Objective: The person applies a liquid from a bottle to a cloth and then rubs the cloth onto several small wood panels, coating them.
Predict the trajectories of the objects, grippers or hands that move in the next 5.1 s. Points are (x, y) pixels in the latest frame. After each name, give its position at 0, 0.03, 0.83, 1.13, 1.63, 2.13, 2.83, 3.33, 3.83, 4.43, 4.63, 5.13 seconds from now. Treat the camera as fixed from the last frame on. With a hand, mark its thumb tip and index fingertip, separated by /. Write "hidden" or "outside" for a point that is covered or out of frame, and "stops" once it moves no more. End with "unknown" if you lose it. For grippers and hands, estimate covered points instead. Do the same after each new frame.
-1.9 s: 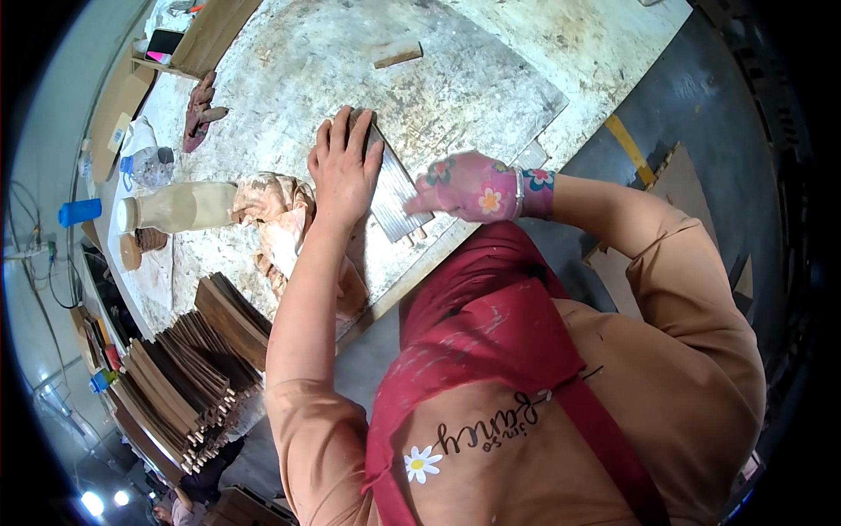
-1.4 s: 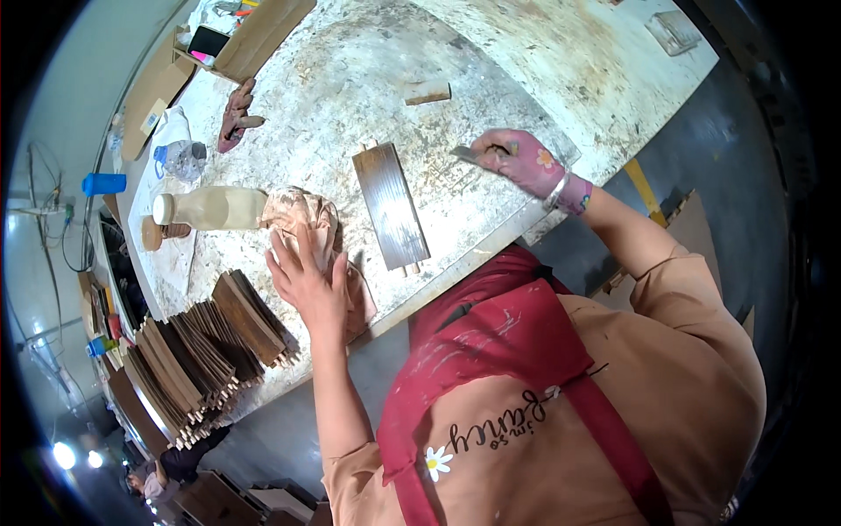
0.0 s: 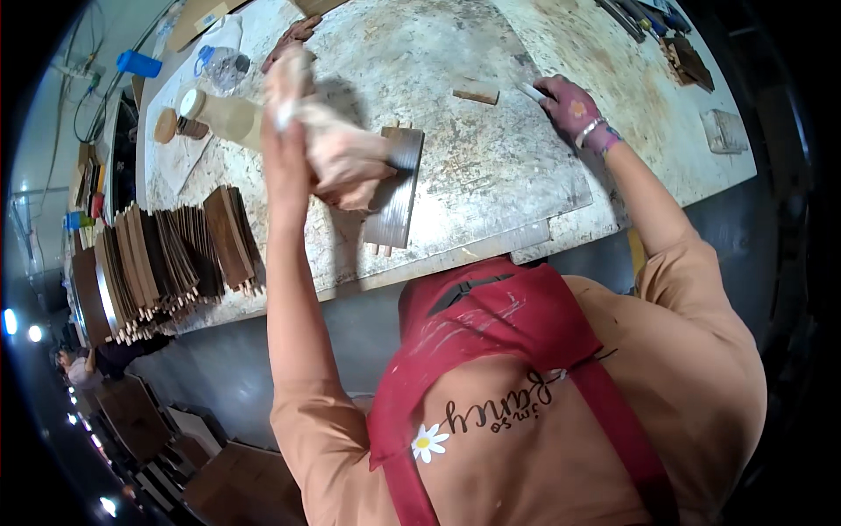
brown wood panel: (397, 189) (397, 189) (368, 152) (372, 225) (372, 211) (379, 190) (346, 217) (358, 190) stops
crumpled peach cloth: (336, 142) (339, 139) (402, 163) (399, 137) (401, 113) (392, 97) (375, 165) (387, 100) (395, 111) (400, 131) (401, 132) (394, 116)
white-capped bottle of yellowish liquid: (226, 117) (226, 117) (226, 117) (226, 117) (226, 117) (226, 117) (226, 117) (226, 117) (324, 104) (303, 116) (309, 112) (320, 102)
thin flat metal blade: (532, 92) (530, 90) (547, 105) stops
left hand: (274, 145)/(266, 132) (291, 140)/(265, 123) (397, 249)/(345, 229) (398, 245)/(351, 224) (396, 241)/(350, 224) (383, 249)/(369, 225) (372, 237)/(327, 207) (273, 136)/(217, 128) (327, 128)/(320, 81) (289, 130)/(317, 94) (289, 125)/(322, 92) (305, 122)/(298, 78)
right hand: (539, 98)/(533, 83) (537, 97)/(530, 79) (397, 224)/(376, 217) (398, 195)/(388, 187) (390, 173)/(383, 157) (392, 104)/(378, 88) (393, 173)/(366, 166) (390, 108)/(402, 87) (382, 104)/(387, 82) (400, 136)/(398, 103) (400, 136)/(397, 104) (395, 123)/(395, 88)

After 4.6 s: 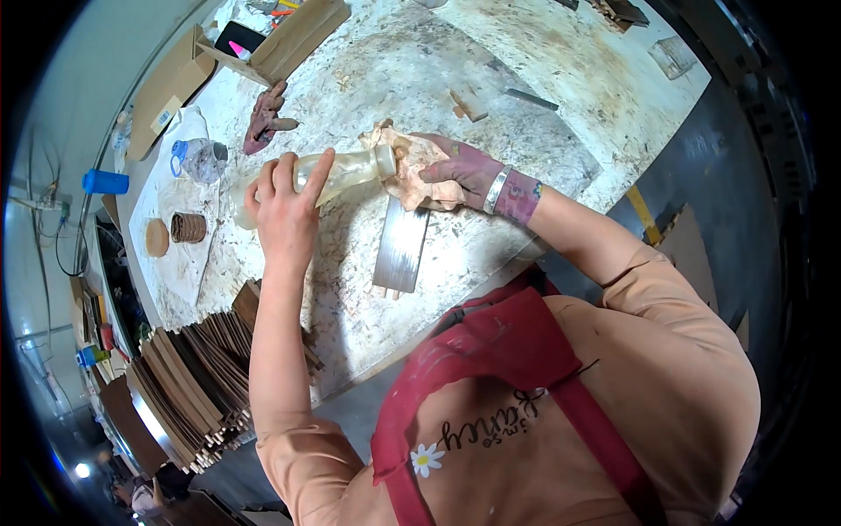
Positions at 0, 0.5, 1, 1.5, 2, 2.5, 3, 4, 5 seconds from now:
brown wood panel: (402, 241) (402, 241) (402, 241) (396, 260) (402, 195) (403, 235) (390, 260) (396, 243) (407, 189)
crumpled peach cloth: (415, 171) (408, 157) (429, 167) (412, 186) (405, 209) (424, 114) (371, 194) (379, 153) (402, 214)
white-capped bottle of yellowish liquid: (323, 178) (328, 165) (253, 197) stops
left hand: (300, 199)/(327, 154) (314, 191)/(295, 147) (341, 244)/(275, 234) (416, 281)/(363, 256) (415, 284)/(364, 257) (409, 285)/(362, 260) (413, 284)/(355, 260) (412, 282)/(350, 261) (417, 281)/(358, 257)
right hand: (423, 174)/(402, 144) (421, 161)/(400, 129) (450, 187)/(430, 161) (428, 227)/(417, 224) (417, 240)/(412, 235) (414, 150)/(420, 147) (381, 222)/(386, 219) (399, 192)/(391, 185) (418, 265)/(409, 254)

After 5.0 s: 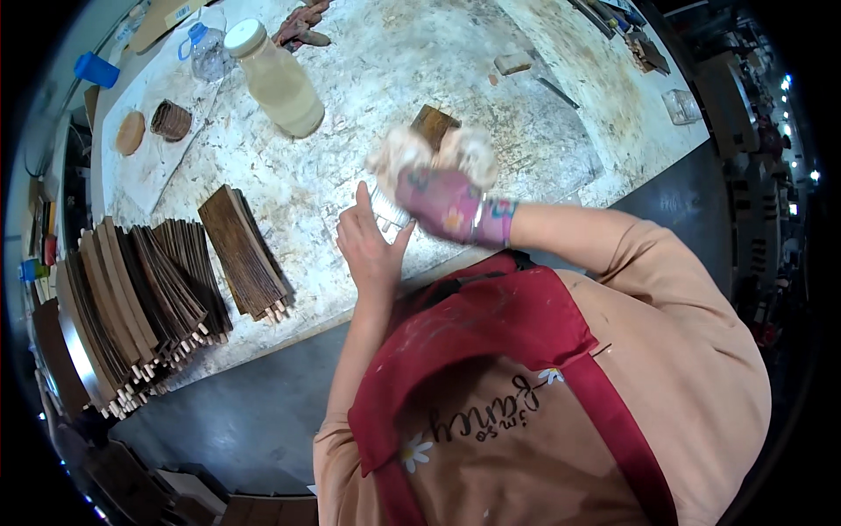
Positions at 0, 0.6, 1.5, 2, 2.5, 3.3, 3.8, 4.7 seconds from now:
brown wood panel: (432, 128) (400, 204) (400, 214) (396, 215) (411, 161) (411, 172) (411, 201) (407, 223)
crumpled peach cloth: (414, 155) (422, 168) (433, 160) (420, 165) (423, 190) (465, 167) (430, 136) (421, 159)
left hand: (409, 229)/(359, 184) (440, 87)/(448, 68) (439, 101)/(442, 80) (435, 102)/(437, 84) (435, 101)/(438, 82) (424, 93)/(422, 67) (395, 172)/(396, 145) (391, 174)/(397, 155)
right hand: (416, 211)/(409, 197) (445, 203)/(438, 195) (415, 209)/(413, 202) (429, 208)/(423, 194) (445, 218)/(439, 207) (483, 187)/(476, 164) (434, 166)/(425, 157) (424, 194)/(415, 175)

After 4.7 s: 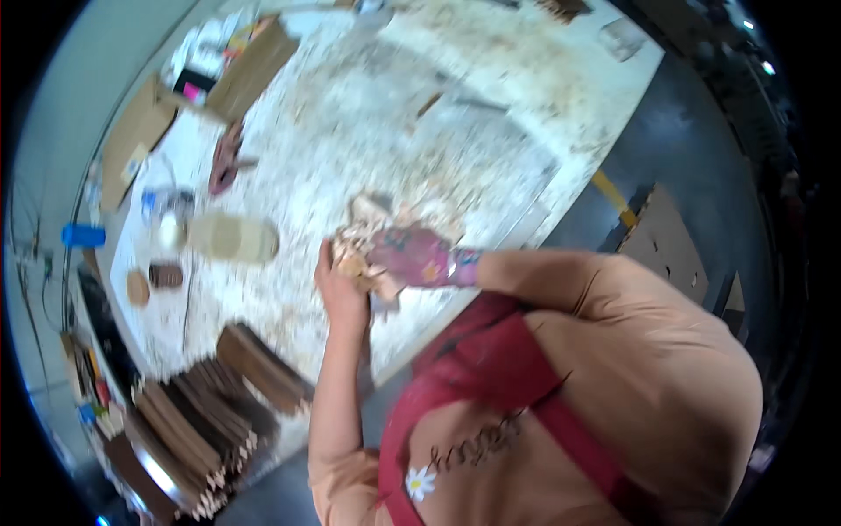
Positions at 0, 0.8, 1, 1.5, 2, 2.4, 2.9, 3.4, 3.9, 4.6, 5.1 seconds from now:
brown wood panel: (384, 301) (371, 267) (371, 261) (367, 232) (361, 230) (375, 306) (345, 242) (357, 285) (358, 279) (366, 289) (366, 289)
crumpled peach cloth: (369, 242) (360, 200) (353, 174) (359, 273) (359, 274) (360, 259) (332, 299) (320, 217) (324, 199) (360, 196) (327, 179)
left hand: (353, 263)/(352, 243) (394, 315)/(363, 296) (394, 314)/(361, 296) (400, 322)/(346, 307) (401, 319)/(346, 306) (399, 320)/(347, 306) (349, 330)/(373, 309) (362, 331)/(369, 315) (372, 327)/(371, 313) (368, 355)/(332, 349) (249, 251)/(189, 262)
right hand: (386, 271)/(370, 258) (375, 227)/(364, 215) (371, 200)/(366, 185) (378, 268)/(369, 264) (385, 281)/(368, 272) (387, 266)/(372, 253) (362, 301)/(347, 284) (340, 240)/(322, 223) (345, 215)/(337, 209) (387, 200)/(366, 173) (323, 171)/(332, 162)

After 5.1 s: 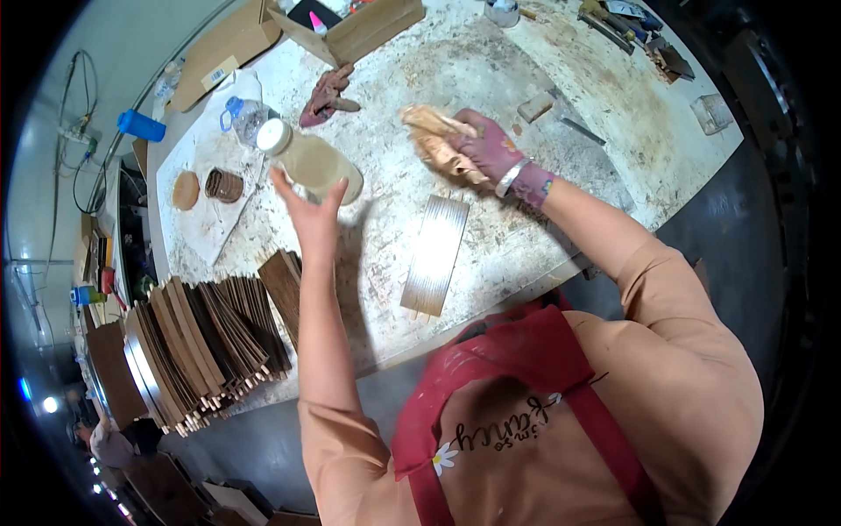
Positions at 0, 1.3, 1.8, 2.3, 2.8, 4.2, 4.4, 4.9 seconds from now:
brown wood panel: (435, 255) (435, 255) (435, 255) (435, 255) (432, 222) (435, 248) (428, 275) (416, 239)
crumpled peach cloth: (442, 145) (467, 167) (513, 155) (428, 195) (452, 235) (464, 137) (428, 221) (446, 232)
white-capped bottle of yellowish liquid: (311, 162) (378, 153) (316, 121) (324, 131) stops
left hand: (342, 180)/(271, 167) (350, 161)/(392, 128) (346, 123)/(296, 112) (442, 314)/(375, 284) (447, 297)/(386, 282) (440, 300)/(408, 274) (407, 298)/(425, 286) (395, 304)/(424, 291)
right hand: (443, 136)/(449, 131) (467, 166)/(458, 139) (523, 153)/(514, 123) (460, 232)/(445, 218) (431, 269)/(419, 261) (459, 145)/(460, 136) (438, 269)/(429, 264) (410, 268)/(409, 257)

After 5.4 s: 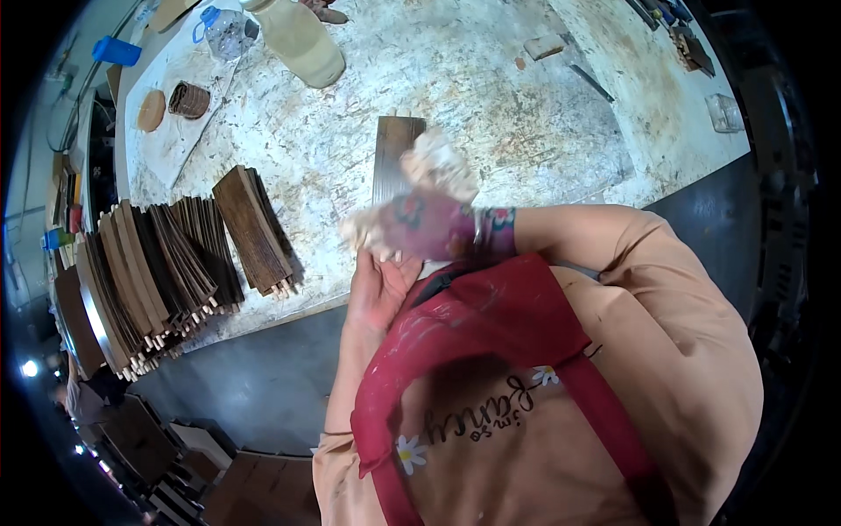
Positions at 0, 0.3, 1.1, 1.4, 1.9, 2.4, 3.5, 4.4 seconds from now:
brown wood panel: (394, 166) (400, 169) (446, 199) stops
crumpled peach cloth: (431, 174) (448, 185) (435, 106) (452, 90) (427, 120) (426, 87) (407, 67) (401, 78)
brown wood panel: (250, 229) (250, 229) (251, 228) (267, 223) (398, 112) (389, 144) (389, 142) (387, 149)
left hand: (364, 234)/(396, 224) (362, 232)/(395, 223) (300, 265)/(240, 258) (306, 277)/(248, 262) (390, 188)/(337, 144) (391, 186)/(337, 144) (345, 168)/(385, 170) (345, 167)/(385, 171)
right hand: (394, 221)/(374, 201) (397, 213)/(383, 198) (451, 128)/(434, 108) (460, 96)/(452, 83) (384, 160)/(377, 154) (410, 116)/(404, 101) (397, 101)/(395, 91) (389, 108)/(392, 98)

